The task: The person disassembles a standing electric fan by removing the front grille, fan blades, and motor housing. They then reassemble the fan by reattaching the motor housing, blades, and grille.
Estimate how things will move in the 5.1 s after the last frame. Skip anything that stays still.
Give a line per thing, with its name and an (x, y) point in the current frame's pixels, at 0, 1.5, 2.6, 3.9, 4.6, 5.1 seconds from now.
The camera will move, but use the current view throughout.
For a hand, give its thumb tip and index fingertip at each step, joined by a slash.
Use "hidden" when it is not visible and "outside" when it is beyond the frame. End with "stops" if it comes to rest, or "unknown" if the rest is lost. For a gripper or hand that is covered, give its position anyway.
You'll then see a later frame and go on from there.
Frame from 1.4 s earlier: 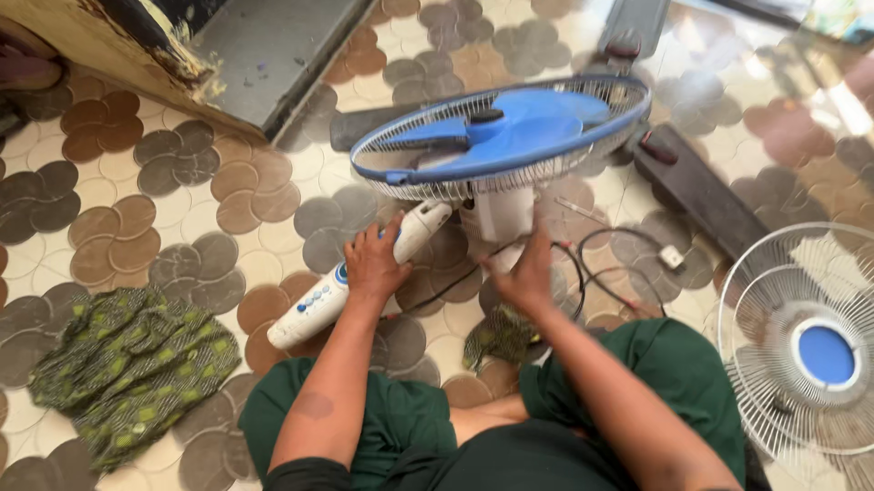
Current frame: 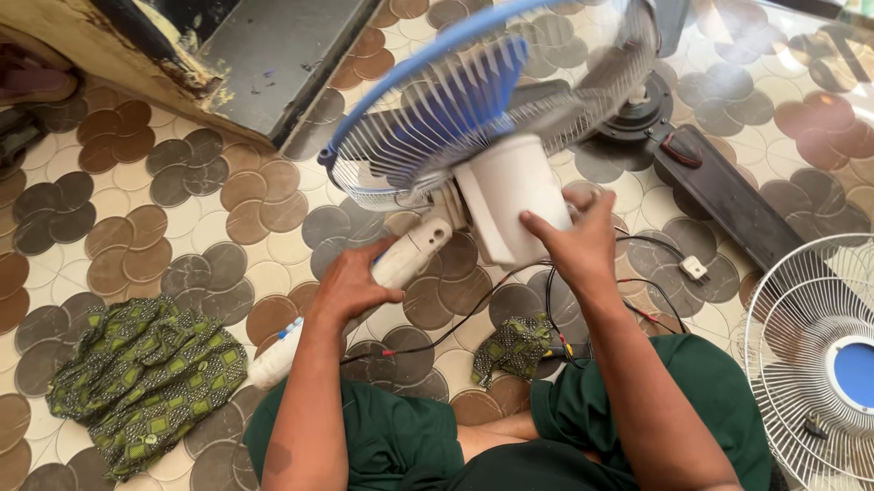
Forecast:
fan head with blue blades, rear grille and white motor housing: (494, 143) (387, 96) (381, 100) stops
white fan stand column with blue control panel and cord: (352, 300) (355, 268) (355, 272) (344, 277) (348, 280) (361, 271)
small metal bolt: hidden (455, 153) (449, 158) (440, 163) stops
left hand: (400, 298)/(397, 234) (404, 230)/(379, 179) (408, 216)/(358, 164) (404, 228)/(386, 172) (404, 222)/(359, 167) (414, 214)/(370, 161)
right hand: (523, 215)/(577, 198) (444, 185)/(455, 142) (442, 185)/(448, 146) (441, 181)/(441, 149) stops

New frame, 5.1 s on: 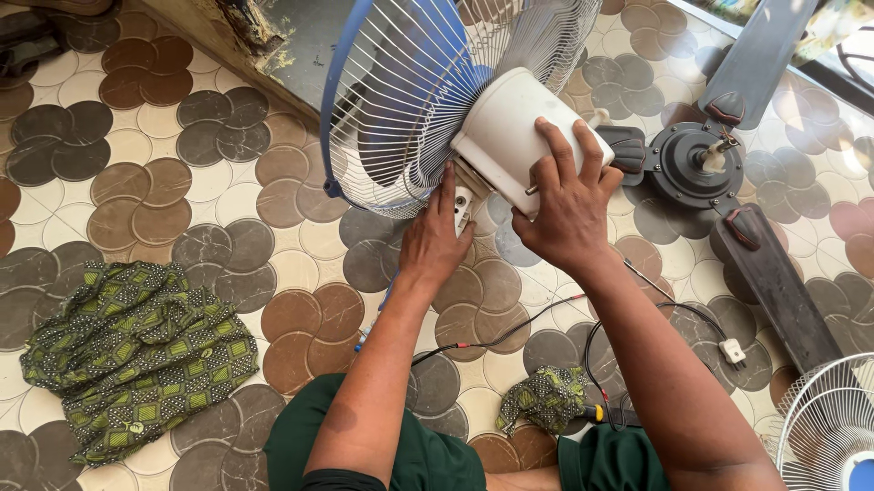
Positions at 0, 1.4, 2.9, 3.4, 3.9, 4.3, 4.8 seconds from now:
fan head with blue blades, rear grille and white motor housing: (485, 106) (478, 107) (504, 159) (509, 157) (503, 161) (479, 179) (520, 146)
white fan stand column with blue control panel and cord: (407, 277) (401, 280) (353, 291) (356, 286) (358, 290) (331, 308) (377, 281)
left hand: (474, 229)/(445, 164) (484, 206)/(439, 168) (442, 245)/(445, 239) (445, 229)/(442, 226) (445, 225)/(441, 226) (397, 287)/(389, 254) (423, 271)/(406, 215)
right hand: (527, 212)/(539, 179) (483, 240)/(501, 237) (456, 247)/(463, 239) (453, 237)/(461, 233) (454, 245)/(460, 238) (439, 265)/(450, 264) (458, 228)/(469, 220)

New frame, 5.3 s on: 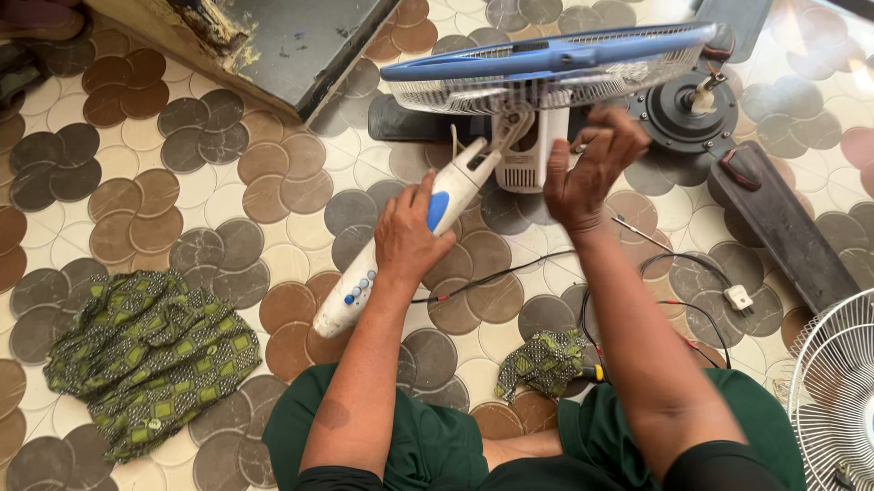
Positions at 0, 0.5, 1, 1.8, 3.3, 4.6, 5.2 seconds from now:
fan head with blue blades, rear grille and white motor housing: (539, 89) (561, 80) (523, 128) (545, 179) (443, 174) (427, 175) (427, 175)
white fan stand column with blue control panel and cord: (403, 239) (412, 264) (362, 279) (622, 321) (585, 264) (558, 266) (560, 267)
small metal bolt: hidden hidden hidden hidden (592, 245) (569, 244) (575, 257)
left hand: (444, 231)/(430, 171) (456, 268)/(446, 207) (403, 291)/(363, 221) (653, 276)/(600, 218) (484, 237)/(479, 205) (513, 239)/(495, 230) (515, 233)/(489, 223)
right hand: (556, 136)/(581, 139) (509, 97)/(555, 57) outside/(712, 13) (692, 183)/(676, 198) (573, 283)/(591, 243) (551, 278)/(565, 250) (557, 298)/(574, 257)

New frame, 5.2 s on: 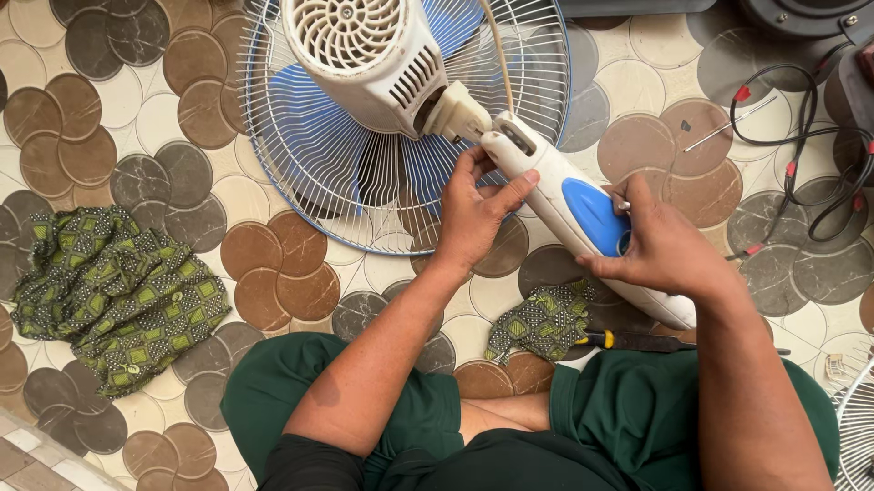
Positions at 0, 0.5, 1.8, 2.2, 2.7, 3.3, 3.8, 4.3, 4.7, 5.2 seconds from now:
fan head with blue blades, rear grille and white motor housing: (393, 82) (398, 80) (399, 81) (400, 77) (393, 77) (386, 77) (364, 87) (366, 81) (380, 99) (382, 107)
white fan stand column with blue control panel and cord: (595, 225) (612, 223) (597, 246) (594, 240) (588, 243) (569, 226) (571, 217) (554, 212) (583, 210) (584, 217)
small metal bolt: (624, 206) (651, 200) (619, 222) (611, 223) (611, 217) (593, 199) (590, 173) (582, 188) (608, 184) (622, 207)
left hand: (529, 176)/(500, 147) (459, 146)/(452, 140) (459, 142)/(464, 140) (458, 142)/(463, 138) (455, 139)/(463, 141) (487, 158)/(457, 134) (509, 163)/(417, 115) (514, 163)/(415, 93) (525, 175)/(438, 107) (535, 178)/(440, 112)
right hand: (584, 266)/(623, 203) (610, 264)/(642, 199) (587, 287)/(614, 213) (586, 271)/(610, 211) (582, 280)/(608, 214) (560, 261)/(588, 189) (560, 239)/(582, 171) (540, 236)/(569, 164) (576, 241)/(591, 162) (564, 245)/(622, 193)

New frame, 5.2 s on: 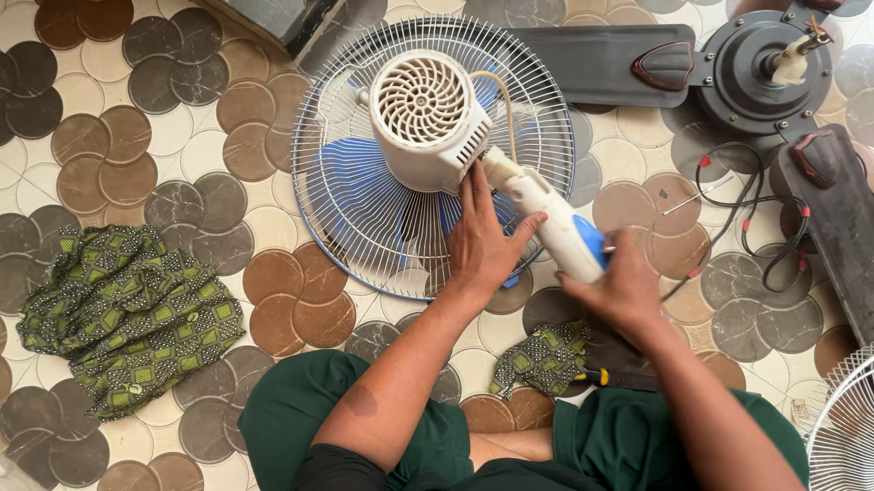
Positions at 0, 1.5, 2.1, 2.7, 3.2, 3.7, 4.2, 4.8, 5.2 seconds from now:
fan head with blue blades, rear grille and white motor housing: (432, 147) (434, 149) (428, 148) (433, 147) (442, 140) (445, 134) (443, 142) stops
white fan stand column with blue control panel and cord: (578, 256) (636, 246) (605, 278) (647, 252) (638, 247) (649, 233) (607, 235) (607, 245) (613, 250)
small metal bolt: (609, 250) hidden (672, 255) (661, 246) (654, 235) (649, 220) (601, 218) (638, 215) (612, 230)
left hand: (545, 216)/(471, 159) (535, 210)/(483, 161) (574, 256)/(564, 201) (512, 215)/(497, 152) (511, 213)/(491, 154) (513, 208)/(495, 155) (520, 211)/(494, 155) (534, 207)/(516, 163) (537, 203)/(522, 161)
right hand: (561, 279)/(608, 238) (625, 281)/(661, 225) (615, 297)/(639, 236) (626, 286)/(654, 231) (621, 276)/(650, 220) (627, 264)/(653, 211) (578, 261)/(609, 212) (605, 223)/(639, 207) (561, 258)/(614, 207)

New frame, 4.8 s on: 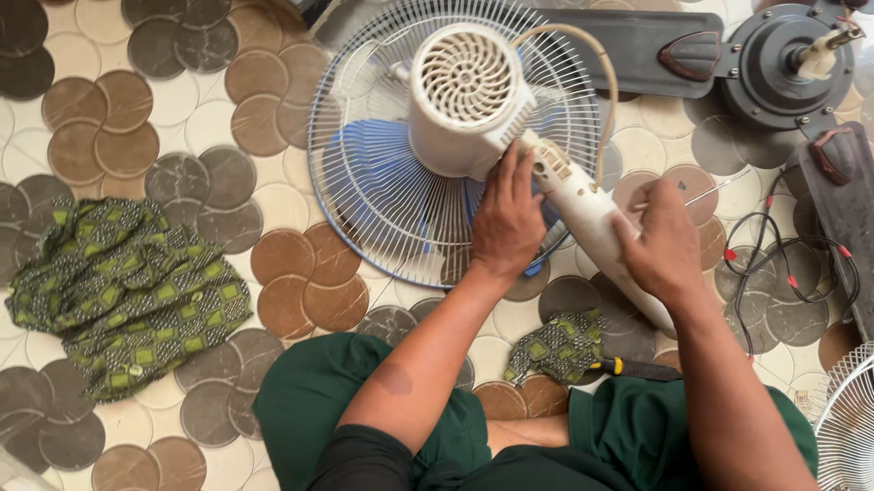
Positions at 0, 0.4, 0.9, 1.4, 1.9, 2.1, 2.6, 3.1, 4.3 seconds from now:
fan head with blue blades, rear grille and white motor housing: (459, 125) (457, 131) (459, 133) (460, 131) (452, 134) (458, 133) (479, 141) stops
white fan stand column with blue control panel and cord: (608, 235) (615, 239) (626, 238) (630, 241) (618, 246) (627, 246) (657, 220) (681, 210) (673, 212)
small metal bolt: (639, 206) (615, 220) (626, 220) (628, 223) (615, 227) (623, 221) hidden hidden hidden
left hand: (540, 196)/(526, 151) (544, 191)/(531, 149) (548, 188)/(537, 149) (553, 194)/(541, 157) (497, 172)/(397, 78) (505, 166)/(408, 85) (531, 175)/(431, 98) (530, 178)/(435, 99) (535, 175)/(439, 102)
right hand: (608, 212)/(639, 198) (563, 247)/(617, 198) (585, 241)/(623, 199) (589, 243)/(624, 199) (580, 246)/(613, 197) (588, 244)/(620, 198) (613, 233)/(650, 189) (624, 221)/(648, 170) (623, 223)/(647, 172)

